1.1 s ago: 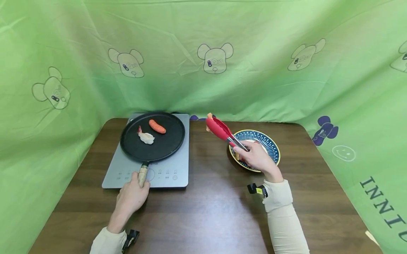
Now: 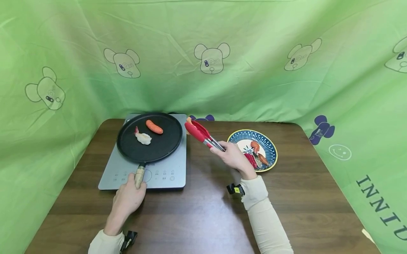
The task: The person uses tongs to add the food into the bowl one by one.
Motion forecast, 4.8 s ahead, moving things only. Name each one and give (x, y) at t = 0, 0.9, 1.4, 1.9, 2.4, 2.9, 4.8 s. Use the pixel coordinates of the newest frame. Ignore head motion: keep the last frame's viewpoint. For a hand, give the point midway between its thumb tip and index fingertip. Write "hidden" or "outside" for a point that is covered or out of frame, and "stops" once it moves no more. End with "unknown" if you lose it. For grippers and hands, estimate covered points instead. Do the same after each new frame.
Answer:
red-tipped metal tongs: (205, 138) (191, 139) (185, 134) (182, 129) (179, 129) (174, 131) (219, 134)
golden fried chicken piece: (189, 122) (175, 127) (171, 124) (168, 121) (165, 122) (160, 125) (160, 127)
right hand: (215, 148) (201, 150) (197, 144) (193, 139) (190, 139) (186, 141) (231, 147)

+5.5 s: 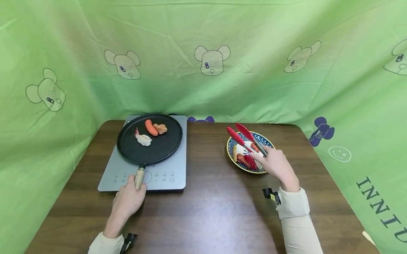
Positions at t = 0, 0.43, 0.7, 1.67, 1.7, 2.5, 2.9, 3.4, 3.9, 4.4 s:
red-tipped metal tongs: (249, 143) (264, 146) (268, 150) (268, 153) (268, 153) (264, 152) (264, 151) (264, 147) (264, 145) (262, 142)
bent reddish-brown chicken wing: (255, 147) (255, 147) (255, 147) (255, 147) (255, 147) (251, 145) (252, 143) (250, 137) (249, 133) (244, 129)
right hand: (261, 153) (275, 155) (280, 160) (281, 168) (281, 167) (277, 164) (277, 163) (276, 156) (276, 153) (273, 152)

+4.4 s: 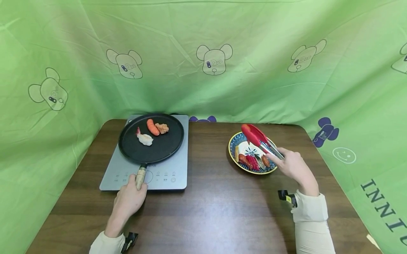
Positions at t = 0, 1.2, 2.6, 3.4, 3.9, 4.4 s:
red-tipped metal tongs: (264, 143) (233, 140) (184, 145) (168, 140) (159, 142) (154, 143)
bent reddish-brown chicken wing: (246, 129) (214, 128) (164, 136) (150, 133) (140, 136) (137, 140)
right hand: (276, 153) (246, 154) (198, 156) (184, 150) (174, 148) (170, 151)

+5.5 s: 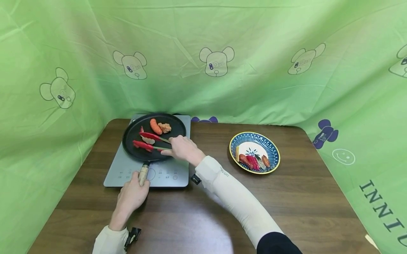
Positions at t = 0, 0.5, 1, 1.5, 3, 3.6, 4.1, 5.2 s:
red-tipped metal tongs: (156, 143) (170, 142) (204, 144) (233, 149) (263, 165) (260, 164) (257, 163) (266, 154)
brown chicken drumstick: (244, 159) (244, 159) (244, 159) (244, 159) (244, 159) (242, 157) (241, 157) (249, 145)
right hand: (169, 150) (184, 150) (217, 154) (247, 162) (279, 170) (275, 170) (273, 171) (280, 161)

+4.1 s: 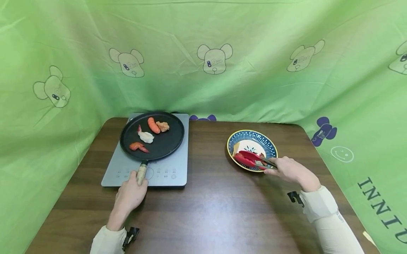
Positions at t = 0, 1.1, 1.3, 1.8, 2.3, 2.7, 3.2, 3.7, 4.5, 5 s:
red-tipped metal tongs: (256, 162) (265, 152) (266, 150) (261, 145) (256, 144) (248, 143) (235, 141) (221, 138) (201, 136) (193, 137)
brown chicken drumstick: (240, 156) (248, 143) (249, 140) (244, 134) (238, 132) (230, 131) (217, 130) (202, 128) (182, 128) (173, 128)
right hand: (272, 170) (279, 159) (279, 158) (276, 153) (271, 153) (263, 152) (248, 152) (235, 150) (217, 147) (206, 145)

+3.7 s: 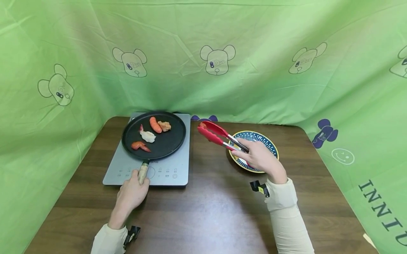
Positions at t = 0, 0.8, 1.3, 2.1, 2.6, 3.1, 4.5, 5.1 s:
red-tipped metal tongs: (223, 138) (203, 136) (195, 137) (180, 137) (176, 136) (172, 137) (163, 131) (179, 136)
brown chicken drumstick: (205, 128) (184, 128) (176, 128) (163, 129) (159, 130) (157, 130) stops
right hand: (237, 150) (219, 147) (208, 145) (195, 145) (189, 144) (183, 144) (175, 136) (193, 141)

